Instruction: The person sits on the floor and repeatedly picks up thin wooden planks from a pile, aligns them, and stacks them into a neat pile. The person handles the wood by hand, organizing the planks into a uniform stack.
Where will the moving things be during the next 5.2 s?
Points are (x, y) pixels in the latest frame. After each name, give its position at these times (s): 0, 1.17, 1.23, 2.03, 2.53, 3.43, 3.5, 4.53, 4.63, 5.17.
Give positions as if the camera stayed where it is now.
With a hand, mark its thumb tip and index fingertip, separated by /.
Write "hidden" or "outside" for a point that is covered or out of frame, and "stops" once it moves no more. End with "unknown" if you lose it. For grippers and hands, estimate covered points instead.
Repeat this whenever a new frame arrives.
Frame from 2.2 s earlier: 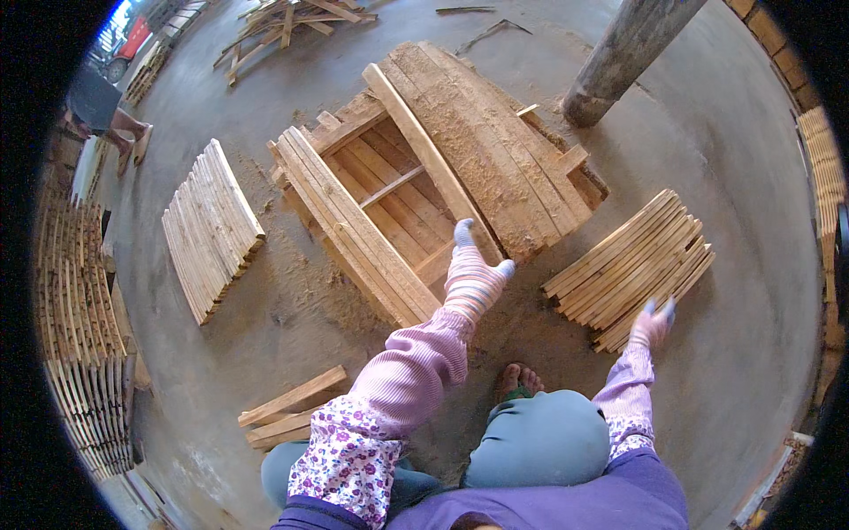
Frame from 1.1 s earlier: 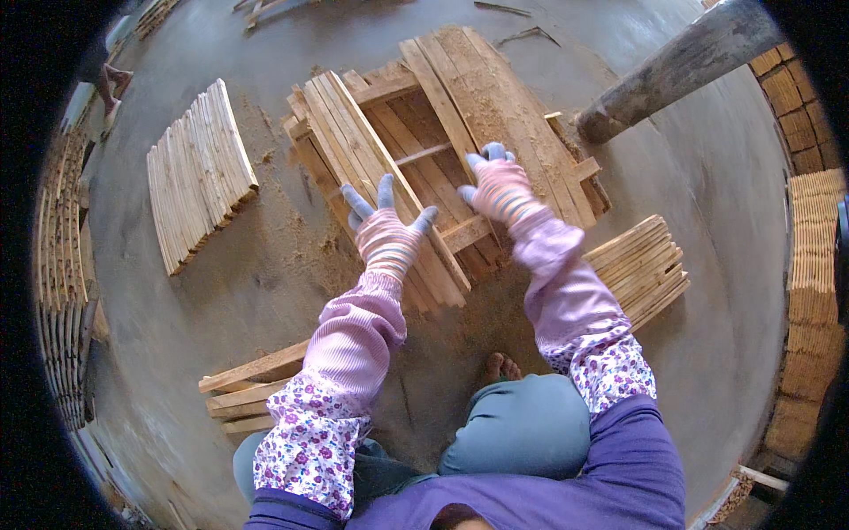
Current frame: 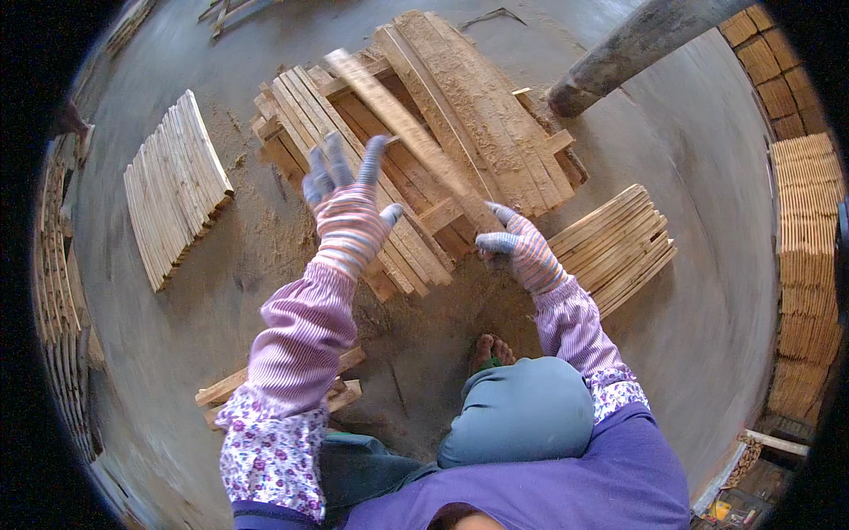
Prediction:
wooden plank: (438, 117) (433, 122) (433, 122) (401, 108) (234, 374) (233, 367) stops
wooden plank: hidden hidden hidden hidden (447, 107) (441, 105) (441, 103) (379, 143) (373, 138) (373, 138)
left hand: (398, 209)/(376, 134) (321, 275)/(304, 252) (329, 239)/(307, 225) (370, 208)/(336, 154) (274, 370)/(271, 348) (373, 211)/(334, 196) (373, 211)/(336, 195) (446, 220)/(438, 187) (447, 220)/(434, 200) (449, 221)/(438, 189)
right hand: (478, 240)/(469, 209) (486, 215)/(474, 190) (485, 215)/(471, 191) (476, 225)/(470, 193) (498, 212)/(519, 165) (497, 213)/(498, 178) (505, 214)/(502, 179) (468, 241)/(456, 206) (486, 208)/(488, 175) (512, 177)/(510, 173)

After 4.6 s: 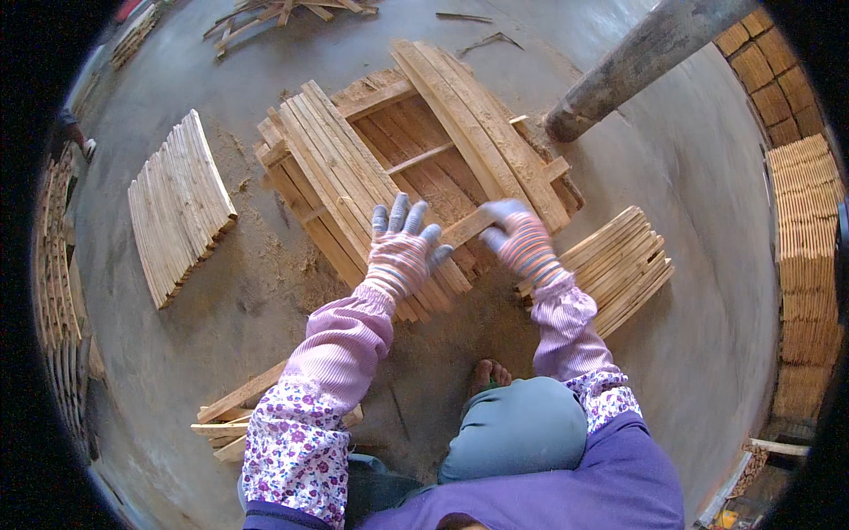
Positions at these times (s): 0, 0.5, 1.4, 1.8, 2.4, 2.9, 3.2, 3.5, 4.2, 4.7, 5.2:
wooden plank: (464, 138) (467, 136) (396, 184) (396, 184) (396, 184) (396, 184) (396, 184) (396, 184) (396, 184) (396, 184) hidden
wooden plank: hidden hidden (491, 143) (476, 145) (248, 241) (261, 415) (268, 411) (268, 411) hidden hidden hidden
wooden plank: hidden hidden hidden hidden (473, 133) (462, 140) (459, 149) (455, 151) (658, 309) (634, 300) hidden
left hand: (446, 250)/(434, 231) (448, 251)/(437, 221) (446, 250)/(438, 222) (448, 252)/(438, 222) (229, 189)/(243, 196) (259, 428)/(248, 409) (262, 414)/(250, 392) (274, 386)/(264, 375) (262, 349)/(256, 338) (283, 338)/(277, 323) (440, 247)/(439, 220)
right hand: (483, 239)/(486, 206) (509, 207)/(507, 203) (530, 193)/(513, 190) (523, 204)/(505, 199) (484, 239)/(484, 199) (518, 235)/(509, 210) (499, 209)/(503, 201) (486, 206)/(486, 207) (608, 354)/(614, 358) (592, 291)/(618, 284) (519, 225)/(514, 204)

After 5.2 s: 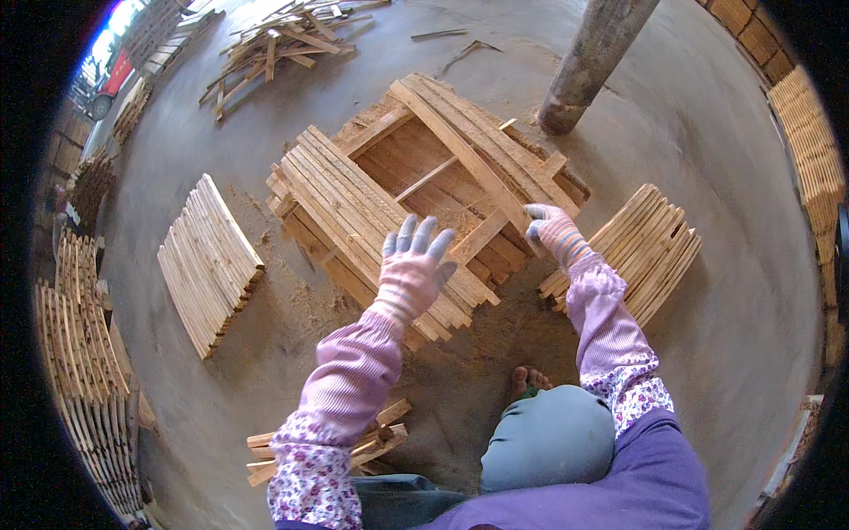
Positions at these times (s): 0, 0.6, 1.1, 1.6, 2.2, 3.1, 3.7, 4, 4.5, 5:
wooden plank: (468, 156) (457, 155) (425, 150) (409, 215) (409, 215) hidden hidden hidden hidden hidden
wooden plank: hidden (491, 147) (491, 147) (484, 143) (667, 216) hidden hidden hidden hidden hidden
wooden plank: hidden hidden (503, 140) (503, 140) (503, 140) (489, 128) (343, 115) (219, 366) (295, 450) (274, 461)
left hand: (449, 266)/(444, 240) (450, 258)/(441, 231) (453, 222)/(452, 221) (213, 403)/(195, 397) (264, 354)/(253, 343) (301, 348)/(292, 331) (303, 336)/(292, 318) (222, 335)/(224, 329) (294, 466)/(289, 443) (365, 233)/(339, 244)
right hand: (527, 229)/(520, 208) (506, 228)/(511, 219) (489, 237)/(495, 221) (521, 217)/(522, 189) (635, 303)/(649, 297) (563, 216)/(566, 165) (440, 180)/(444, 143) (291, 361)/(289, 336) (423, 175)/(432, 163) (378, 218)/(398, 187)

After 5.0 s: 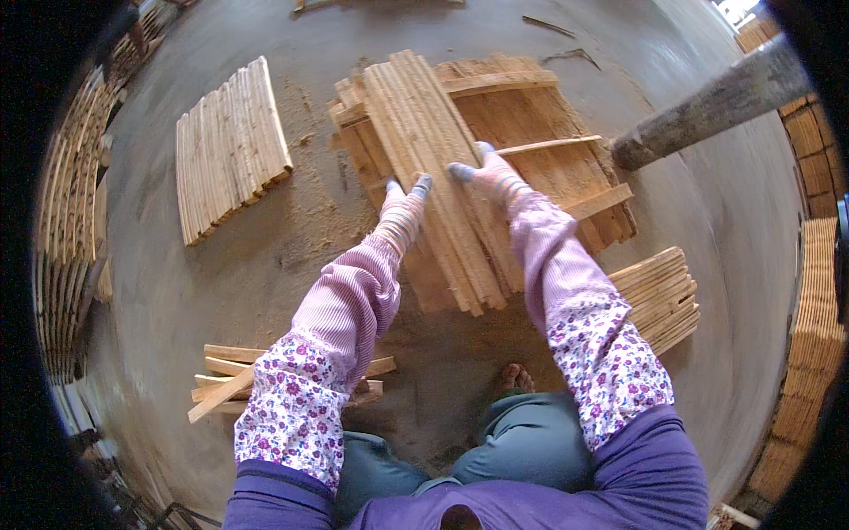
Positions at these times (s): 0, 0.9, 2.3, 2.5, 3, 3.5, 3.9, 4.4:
thin wooden spacer stick: (544, 144) (544, 144) (544, 144) (544, 144) (506, 170) (596, 198) (619, 519) hidden
bundle of wooden planks: (435, 172) (439, 58) (200, 175) (202, 170) (195, 170) stops
wooden cross plank: (458, 86) (458, 86) (458, 86) (458, 86) (458, 86) (441, 93) (468, 119) (472, 167)
left hand: (430, 177)/(390, 176) (432, 126)/(412, 111) (193, 190)/(185, 194) (200, 192)/(186, 191) (187, 195)/(169, 190) (352, 125)/(347, 88) (388, 184)/(399, 138) (345, 219)/(351, 201)
right hand: (449, 167)/(475, 146) (492, 150)/(497, 96) (206, 204)/(228, 170) (198, 206)/(224, 175) (428, 147)/(475, 131) (552, 203)/(560, 177) outside/(569, 528) (515, 231)/(539, 204)

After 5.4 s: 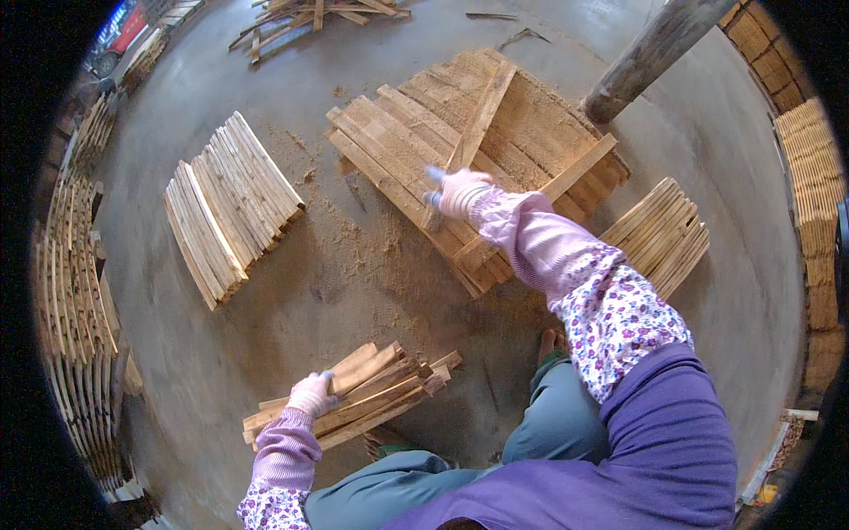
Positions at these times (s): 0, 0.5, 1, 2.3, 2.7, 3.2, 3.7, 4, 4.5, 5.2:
wooden cross plank: (475, 132) (367, 124) (293, 464) hidden hidden hidden hidden hidden hidden hidden
pair of wooden planks: (550, 189) hidden hidden (557, 195) (498, 140) (472, 165) (480, 174) (485, 167) (435, 155) (346, 236)
left hand: (342, 401)/(330, 379) (350, 335)/(334, 291) (311, 434)/(307, 417) (499, 260)/(499, 216) (473, 223)/(462, 203) (466, 231)/(470, 222) (461, 243)/(463, 223) (486, 239)/(475, 224) (470, 219)/(451, 215) (393, 263)/(358, 264)
right hand: (426, 198)/(435, 169) (399, 240)/(388, 193) (340, 409)/(287, 401) (622, 168)/(624, 162) (562, 214)/(562, 199) (471, 271)/(490, 208) (517, 263)/(493, 233) (485, 254)/(484, 232) (480, 267)/(466, 251) (471, 261)/(466, 241)

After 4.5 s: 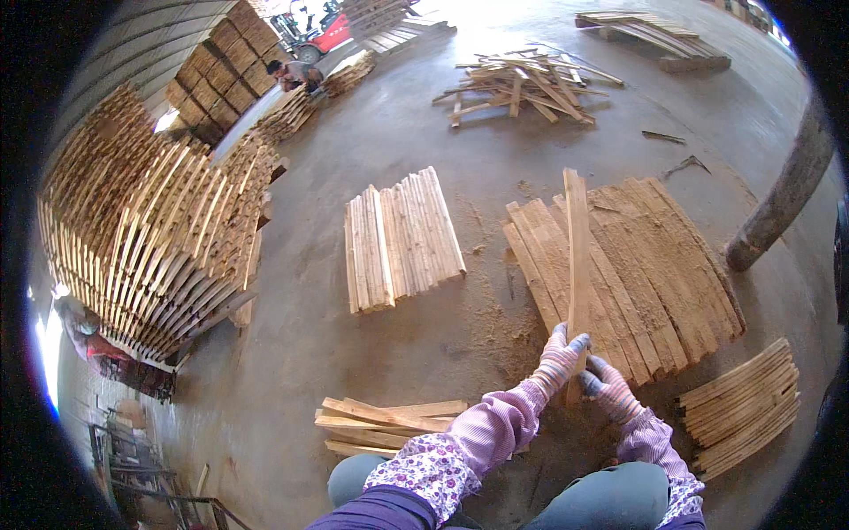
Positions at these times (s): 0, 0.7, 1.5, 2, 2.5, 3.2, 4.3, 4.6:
pair of wooden planks: (578, 272) (491, 309) (498, 310) (501, 310) (503, 311) (507, 312) (525, 310) (543, 304)
wooden plank with dark bark edge: hidden (551, 294) (557, 310) (576, 343) hidden hidden hidden hidden
wooden plank: hidden hidden hidden hidden (543, 290) (553, 304) (572, 295) (566, 298)
left hand: (589, 333)/(578, 325) (518, 346)/(491, 335) (530, 348)/(505, 334) (529, 346)/(502, 330) (535, 342)/(511, 332) (538, 345)/(515, 336) (552, 341)/(529, 330) (567, 340)/(542, 319)
right hand: (579, 374)/(576, 358) (578, 368)/(582, 351) (581, 378)/(573, 354) (574, 434)/(574, 402) (546, 329)/(558, 307) (569, 338)/(566, 319) (585, 331)/(589, 309) (562, 329)/(568, 314)

